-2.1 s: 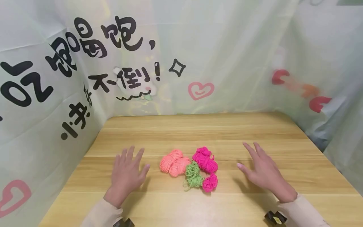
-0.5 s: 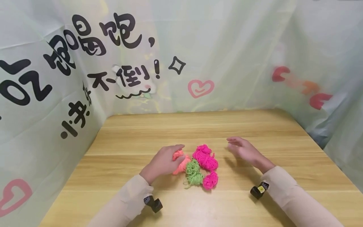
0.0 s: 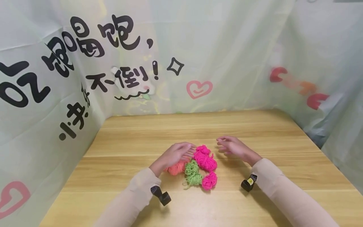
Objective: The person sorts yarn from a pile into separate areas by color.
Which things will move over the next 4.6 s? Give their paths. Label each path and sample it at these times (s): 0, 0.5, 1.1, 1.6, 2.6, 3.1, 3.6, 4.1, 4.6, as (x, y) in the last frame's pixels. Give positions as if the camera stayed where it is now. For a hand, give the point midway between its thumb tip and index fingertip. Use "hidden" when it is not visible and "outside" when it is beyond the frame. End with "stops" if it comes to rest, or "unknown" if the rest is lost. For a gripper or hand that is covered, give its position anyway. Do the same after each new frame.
small magenta yarn bundle: (203, 150) (203, 150) (204, 150) (205, 149) (202, 149) (204, 147) (206, 145) (209, 144) (213, 141)
left hand: (197, 147) (204, 147) (215, 156) (213, 166) (209, 169) (210, 169) (209, 169) (211, 164) (212, 163)
right hand: (221, 140) (216, 141) (210, 141) (208, 144) (208, 151) (209, 148) (210, 146) (213, 144) (215, 141)

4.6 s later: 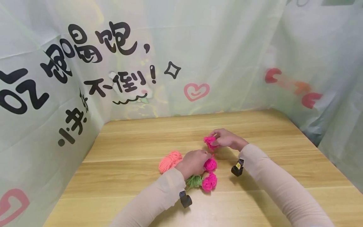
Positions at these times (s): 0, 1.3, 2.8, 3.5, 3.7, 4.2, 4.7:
small magenta yarn bundle: (211, 142) (224, 137) (233, 136) (239, 136) (241, 136) (244, 137) (246, 138)
large magenta yarn skein: (210, 164) (210, 164) (210, 163) (213, 160) (214, 158) (216, 156) (220, 153)
left hand: (211, 164) (210, 164) (212, 164) (215, 162) (216, 160) (219, 159) (224, 155)
right hand: (213, 142) (226, 137) (237, 134) (243, 135) (245, 135) (248, 136) (250, 136)

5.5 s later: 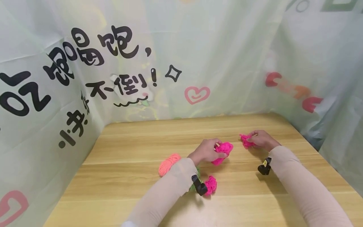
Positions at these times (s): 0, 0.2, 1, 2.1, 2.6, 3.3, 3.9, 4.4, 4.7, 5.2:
small magenta yarn bundle: (247, 141) (247, 141) hidden (247, 142) (247, 142) (249, 141) (251, 141) stops
large magenta yarn skein: (222, 153) (223, 152) (227, 147) (233, 144) (234, 142) (240, 142) (243, 142) stops
left hand: (229, 151) (229, 150) (230, 145) (235, 143) (235, 139) (238, 139) (241, 141) (245, 139) (246, 138) (239, 137)

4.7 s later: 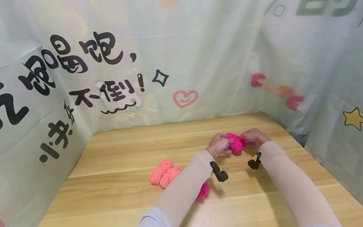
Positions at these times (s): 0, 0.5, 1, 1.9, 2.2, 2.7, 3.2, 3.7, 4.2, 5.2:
left hand: (235, 139) (229, 138) (220, 134) (200, 141) (191, 145) (176, 153) (168, 161) (169, 165) (169, 166) (170, 169)
right hand: (244, 138) (246, 137) (248, 131) (238, 129) (232, 135) (223, 145) (213, 159) (207, 175) (205, 184) (203, 190)

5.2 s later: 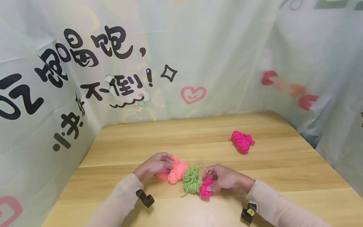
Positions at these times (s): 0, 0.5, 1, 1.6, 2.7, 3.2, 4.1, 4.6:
small magenta yarn ball: (206, 188) (209, 187) (212, 179) (214, 171) (217, 157) (220, 150) (224, 145) (228, 142)
right hand: (208, 187) (212, 184) (214, 175) (217, 167) (220, 152) (223, 147) (227, 141) (231, 139)

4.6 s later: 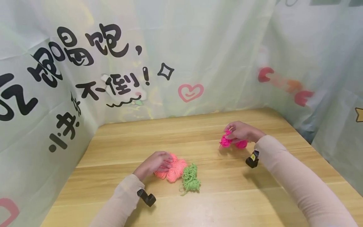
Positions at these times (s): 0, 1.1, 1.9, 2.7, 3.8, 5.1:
left hand: (174, 158) (174, 159) (174, 159) (174, 160) (174, 159) (185, 163)
right hand: (228, 136) (230, 138) (232, 135) (233, 132) (228, 133) (211, 154)

